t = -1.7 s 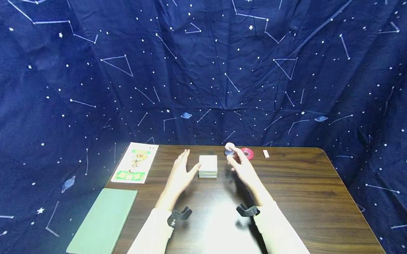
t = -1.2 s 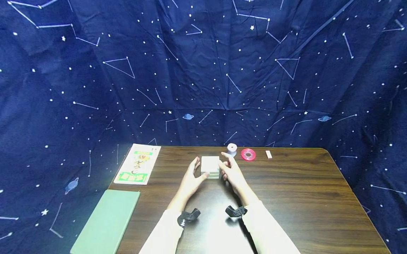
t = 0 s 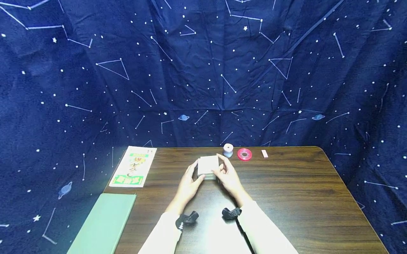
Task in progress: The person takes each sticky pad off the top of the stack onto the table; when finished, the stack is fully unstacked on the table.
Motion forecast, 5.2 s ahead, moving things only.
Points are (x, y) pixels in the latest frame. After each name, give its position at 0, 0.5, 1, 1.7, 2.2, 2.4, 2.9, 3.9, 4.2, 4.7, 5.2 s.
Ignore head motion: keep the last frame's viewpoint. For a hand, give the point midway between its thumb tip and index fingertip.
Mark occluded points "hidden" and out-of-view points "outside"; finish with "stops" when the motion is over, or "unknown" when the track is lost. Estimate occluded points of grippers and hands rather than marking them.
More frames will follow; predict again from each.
pale yellow sticky pad: (209, 164) (218, 162) (226, 165) (237, 167) (233, 170) stops
right hand: (207, 161) (216, 159) (225, 162) (234, 164) (230, 167) (230, 168) (231, 165) (208, 159) (204, 160) (204, 163) (205, 163)

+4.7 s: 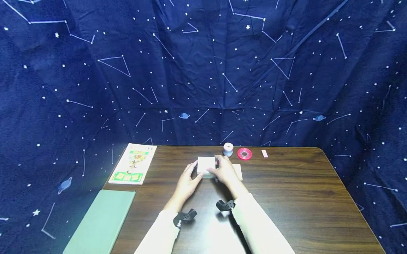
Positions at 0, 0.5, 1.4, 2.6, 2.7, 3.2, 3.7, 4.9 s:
pale blue sticky pad: (206, 164) (207, 165) (212, 159) (254, 169) (256, 169) (259, 172) stops
right hand: (204, 161) (205, 162) (210, 154) (250, 163) (253, 163) (256, 166) (254, 168) (255, 169)

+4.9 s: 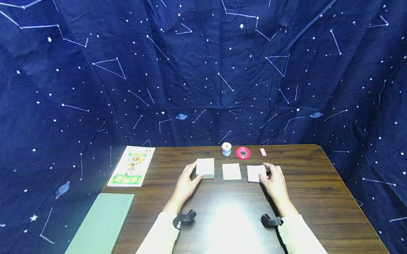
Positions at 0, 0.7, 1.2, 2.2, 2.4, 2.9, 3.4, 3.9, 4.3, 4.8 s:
pale green sticky pad: (205, 167) (205, 167) (205, 167) (205, 167) (205, 167) (205, 167) (204, 165) (207, 164) (210, 162) (229, 158)
right hand: (253, 168) (256, 165) (237, 163) (202, 161) (201, 162) (202, 166) (202, 163) (205, 162) (208, 157) (227, 153)

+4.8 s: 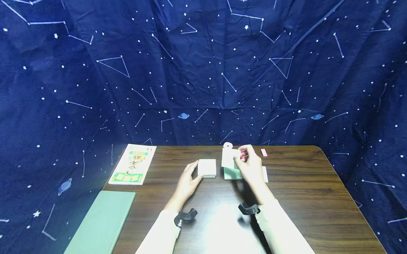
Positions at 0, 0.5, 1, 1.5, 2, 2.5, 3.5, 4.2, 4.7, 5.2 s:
pale green sticky pad: (231, 158) (255, 159) (274, 165) (282, 173) stops
right hand: (229, 153) (254, 153) (274, 158) (280, 165) (278, 167) (279, 168) (278, 159) (222, 162) (206, 161) (203, 167)

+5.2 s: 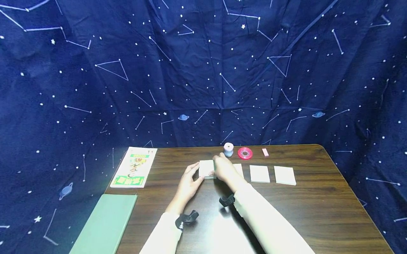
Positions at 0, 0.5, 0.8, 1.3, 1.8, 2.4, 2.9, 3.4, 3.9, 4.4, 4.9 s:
pale green sticky pad: (207, 168) (207, 168) (207, 167) (207, 165) (212, 162) (224, 176) (235, 191) (236, 194) (235, 195) (236, 195) (232, 194)
right hand: (204, 168) (204, 166) (204, 166) (203, 160) (208, 158) (219, 169) (229, 185) (231, 187) (230, 188) (230, 186) (224, 174)

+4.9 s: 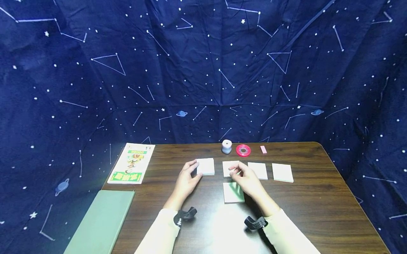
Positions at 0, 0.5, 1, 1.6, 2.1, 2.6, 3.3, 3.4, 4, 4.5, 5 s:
light blue sticky pad: (205, 166) (205, 166) (205, 166) (205, 166) (204, 166) (203, 166) (207, 163) (208, 161) (229, 162) (246, 175) (264, 192)
right hand: (222, 171) (203, 162) (200, 163) (201, 166) (200, 164) (200, 164) (202, 156) (203, 155) (224, 156) (242, 168) (258, 182)

